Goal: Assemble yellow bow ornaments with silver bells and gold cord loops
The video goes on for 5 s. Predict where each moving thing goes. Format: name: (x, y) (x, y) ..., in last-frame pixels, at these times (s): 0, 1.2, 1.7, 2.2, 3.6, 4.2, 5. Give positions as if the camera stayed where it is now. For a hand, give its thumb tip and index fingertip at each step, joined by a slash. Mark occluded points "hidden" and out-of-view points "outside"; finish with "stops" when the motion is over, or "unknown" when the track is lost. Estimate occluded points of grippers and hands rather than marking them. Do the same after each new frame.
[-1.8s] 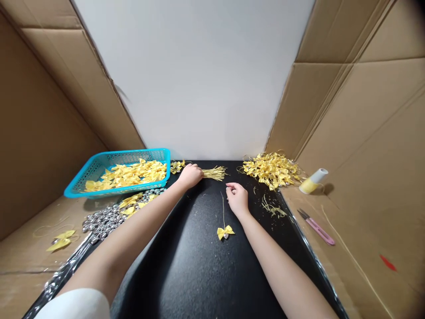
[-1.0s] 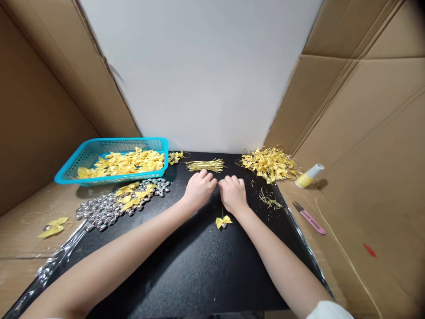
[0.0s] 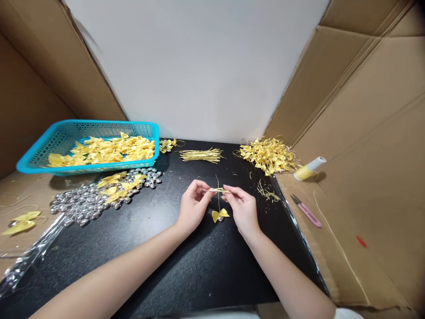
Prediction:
gold cord: (218, 190) (220, 198) (221, 201) (224, 203) (220, 200) (220, 201) (220, 205)
left hand: (215, 190)/(209, 190) (215, 198)/(216, 195) (216, 196)/(217, 198) (219, 198)/(218, 201) (217, 197)/(218, 201) (217, 197)/(218, 201) (218, 200)/(217, 204)
right hand: (225, 191)/(221, 187) (219, 198)/(221, 190) (221, 196)/(223, 195) (222, 196)/(222, 196) (224, 194)/(219, 191) (224, 195)/(220, 197) (224, 200)/(221, 203)

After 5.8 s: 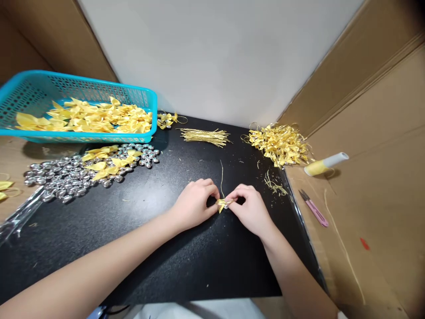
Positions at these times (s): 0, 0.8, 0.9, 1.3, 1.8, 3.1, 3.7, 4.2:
yellow bow with silver bell and gold tie: (222, 205) (225, 194) (225, 193) (222, 193) (225, 192) (224, 190) (214, 173) (217, 187)
gold cord: (226, 203) (227, 206) (228, 206) (227, 205) (228, 202) (229, 188) (207, 172) (202, 185)
left hand: (220, 204)/(217, 203) (224, 195)/(223, 199) (223, 194)/(222, 198) (227, 200)/(225, 191) (228, 195)/(229, 199) (224, 194)/(223, 200) (216, 178)/(215, 179) (217, 188)/(214, 192)
right hand: (228, 201)/(224, 203) (229, 196)/(226, 199) (229, 196)/(226, 199) (229, 195)/(228, 199) (230, 193)/(228, 197) (228, 194)/(223, 199) (249, 192)/(248, 199) (226, 187)/(226, 194)

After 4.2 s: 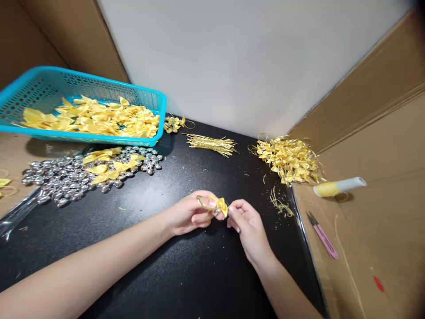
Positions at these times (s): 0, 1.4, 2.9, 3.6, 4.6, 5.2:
yellow bow with silver bell and gold tie: (220, 206) (228, 205) (229, 207) stops
gold cord: (205, 204) (216, 201) stops
left hand: (220, 209)/(217, 212) (226, 207)/(226, 210) (226, 209)/(227, 214) (229, 210)/(227, 215) (231, 211)/(228, 215) (234, 212)/(228, 218)
right hand: (229, 206)/(229, 212) (239, 213)/(235, 217) (237, 214)/(234, 219) (240, 214)/(235, 223) (236, 211)/(234, 218) (239, 213)/(235, 222)

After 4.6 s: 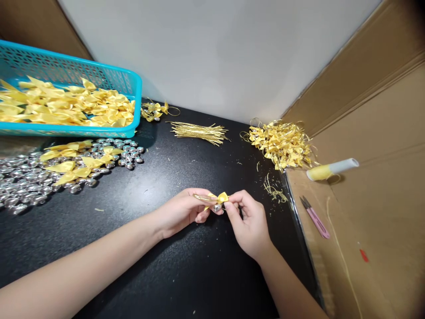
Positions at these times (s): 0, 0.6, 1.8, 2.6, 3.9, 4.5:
gold cord: (204, 198) (204, 197) (218, 191) (222, 197) (210, 196) (211, 198)
right hand: (227, 202)/(226, 209) (231, 204)/(226, 214) (224, 203)/(219, 196) (229, 206)/(219, 207) (264, 206)/(274, 202) (258, 225)/(263, 222)

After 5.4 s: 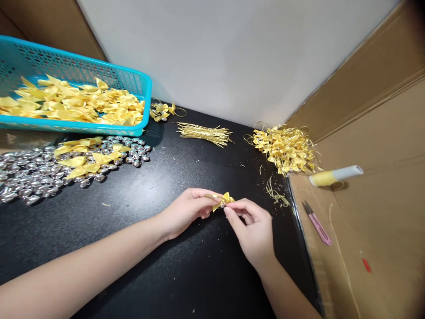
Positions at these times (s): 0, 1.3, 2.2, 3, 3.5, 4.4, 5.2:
gold cord: (213, 197) (227, 189) (227, 189) (226, 192) (226, 186) (219, 189) (210, 197)
left hand: (224, 203)/(228, 205) (227, 207)/(223, 199) (227, 208)/(221, 202) (226, 210)/(220, 203) (227, 208)/(219, 205) (224, 207)/(216, 211) (222, 200)/(219, 209)
right hand: (228, 209)/(225, 211) (235, 209)/(228, 215) stops

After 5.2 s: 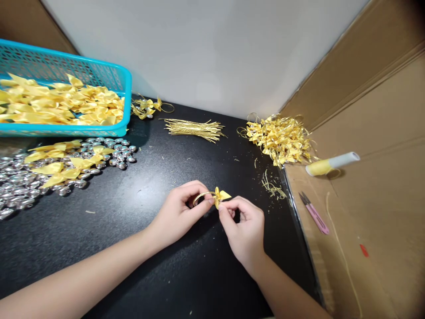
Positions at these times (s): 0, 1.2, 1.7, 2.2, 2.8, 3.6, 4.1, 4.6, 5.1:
gold cord: (202, 196) (207, 191) (202, 192) (206, 187) (205, 198) (203, 200) (204, 196) stops
right hand: (223, 206)/(220, 216) (219, 204)/(216, 209) (217, 203)/(213, 207) (218, 203)/(213, 206) (217, 205)/(214, 208) (216, 206)/(214, 209) (213, 206)/(212, 210) stops

